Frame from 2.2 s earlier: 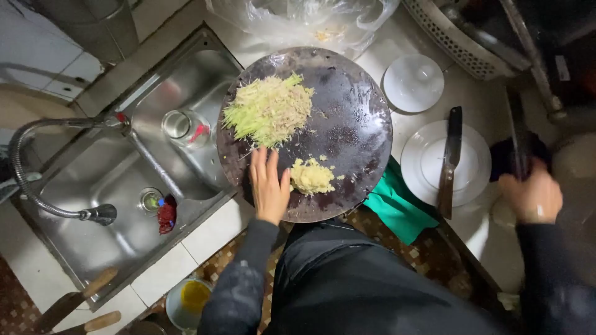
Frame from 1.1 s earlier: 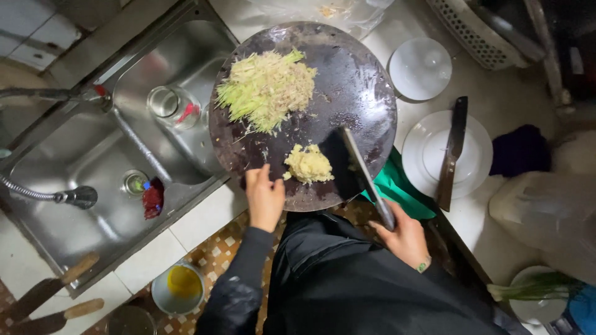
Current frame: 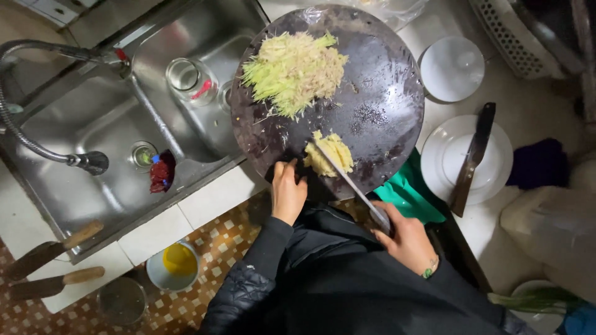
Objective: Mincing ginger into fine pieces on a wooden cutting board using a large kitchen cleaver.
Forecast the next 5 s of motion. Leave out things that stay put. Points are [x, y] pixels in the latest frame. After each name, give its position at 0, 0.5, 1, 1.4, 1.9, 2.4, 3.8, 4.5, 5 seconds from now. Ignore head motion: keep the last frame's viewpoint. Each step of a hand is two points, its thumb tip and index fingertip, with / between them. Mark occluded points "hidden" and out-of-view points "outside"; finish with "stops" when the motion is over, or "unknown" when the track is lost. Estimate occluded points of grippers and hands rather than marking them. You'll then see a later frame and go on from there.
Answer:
large steel cleaver: [348, 181] [345, 184] [343, 172] [356, 168] [366, 162] [366, 162] [361, 169] [346, 174] [359, 171]
left hand: [303, 179]/[294, 160] [292, 173]/[283, 158] [278, 120]/[275, 120] [273, 149]/[268, 136] [299, 148]/[297, 140] [299, 155]/[295, 144] [306, 191]/[268, 144] stops
right hand: [373, 233]/[372, 202] [366, 229]/[365, 204] [365, 220]/[370, 200] [374, 217]/[382, 196] [381, 211]/[391, 193] [378, 211]/[387, 193] [375, 221]/[383, 203] [366, 220]/[370, 200] [378, 222]/[383, 204]

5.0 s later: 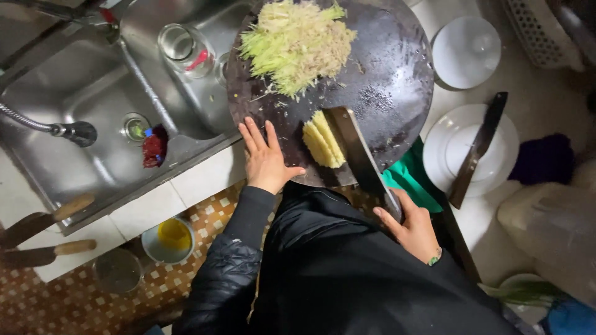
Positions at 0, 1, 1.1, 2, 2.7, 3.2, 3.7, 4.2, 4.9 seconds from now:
large steel cleaver: [359, 156] [364, 153] [371, 152] [373, 145] [356, 158] [344, 162] [352, 157] [356, 150] [360, 152]
left hand: [304, 175]/[266, 123] [303, 174]/[266, 123] [303, 175]/[266, 123] [303, 175]/[266, 123] [302, 176]/[264, 124] [291, 178]/[265, 124] stops
right hand: [375, 210]/[382, 192] [379, 201]/[386, 185] [385, 205]/[393, 187] [389, 195]/[395, 184] [373, 210]/[379, 192] [370, 208]/[376, 185] [370, 205]/[378, 188] [374, 203]/[383, 185] [375, 204]/[384, 191]

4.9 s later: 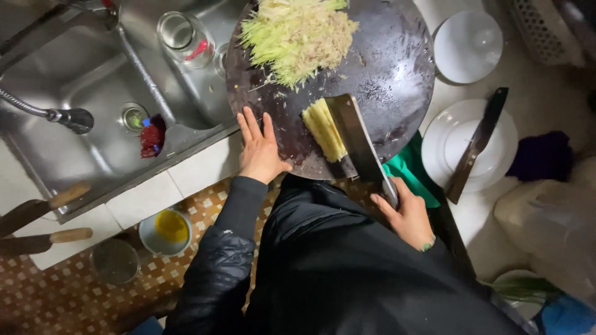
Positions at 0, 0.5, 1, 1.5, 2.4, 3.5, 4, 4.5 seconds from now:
large steel cleaver: [359, 144] [368, 140] [369, 138] [383, 138] [367, 146] [365, 144] [362, 142] [351, 147]
right hand: [373, 197]/[382, 184] [379, 195]/[388, 180] [377, 190]/[386, 181] [389, 195]/[399, 188] [378, 202]/[390, 183] [383, 190]/[391, 174] [379, 196]/[388, 179] [367, 199]/[377, 185]

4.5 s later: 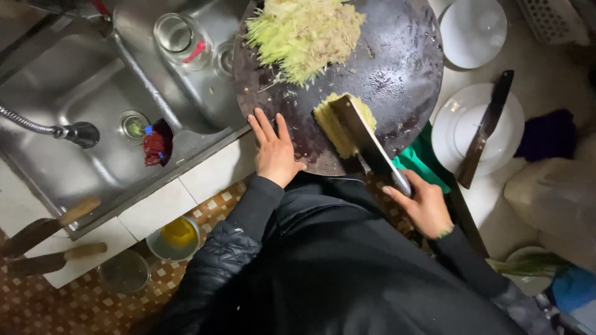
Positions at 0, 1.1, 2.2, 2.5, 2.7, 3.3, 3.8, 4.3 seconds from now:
large steel cleaver: [365, 141] [374, 129] [384, 116] [390, 113] [388, 116] [405, 120] [377, 119] [366, 128]
right hand: [385, 192]/[394, 178] [397, 176]/[402, 159] [409, 168]/[414, 156] [410, 169]/[424, 167] [410, 166]/[423, 166] [416, 164]/[427, 175] [395, 171]/[414, 173] [390, 175]/[405, 167]

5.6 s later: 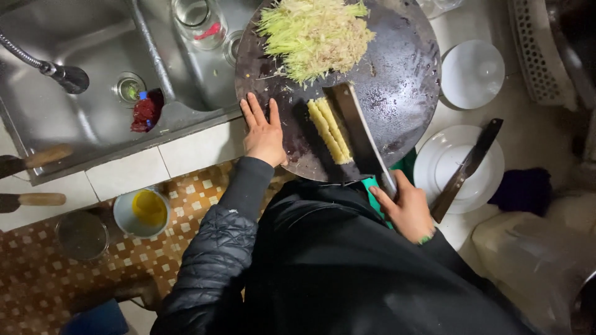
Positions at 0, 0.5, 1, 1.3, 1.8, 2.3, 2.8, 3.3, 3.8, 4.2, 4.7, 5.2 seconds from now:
large steel cleaver: [360, 134] [353, 135] [350, 136] [350, 135] [340, 148] [347, 141] [344, 144] [349, 140] [343, 144] [344, 145] [359, 132] [353, 139]
right hand: [369, 189]/[384, 187] [367, 185]/[384, 190] [367, 189]/[383, 188] [368, 192]/[381, 188] [360, 194]/[372, 188] [366, 193]/[379, 188] [360, 192]/[373, 184] [363, 192]/[376, 188] [359, 193]/[375, 190] [362, 193]/[374, 190] [377, 181]/[392, 175] [368, 184]/[382, 188]

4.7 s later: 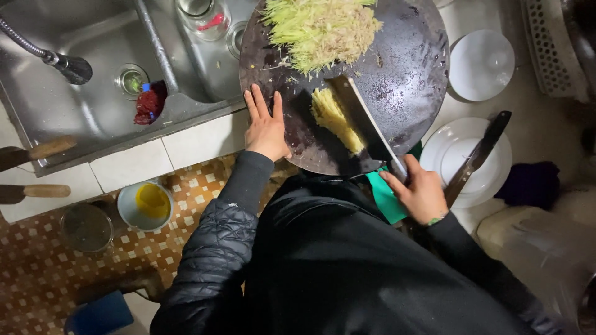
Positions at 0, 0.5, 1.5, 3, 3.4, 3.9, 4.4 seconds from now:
large steel cleaver: [365, 125] [358, 132] [372, 126] [367, 120] [366, 122] [349, 127] [355, 119]
right hand: [382, 175]/[397, 169] [373, 178]/[387, 182] [374, 176]/[389, 182] [374, 170]/[388, 180] [377, 177]/[391, 185] [362, 176]/[379, 177] [367, 171]/[385, 180]

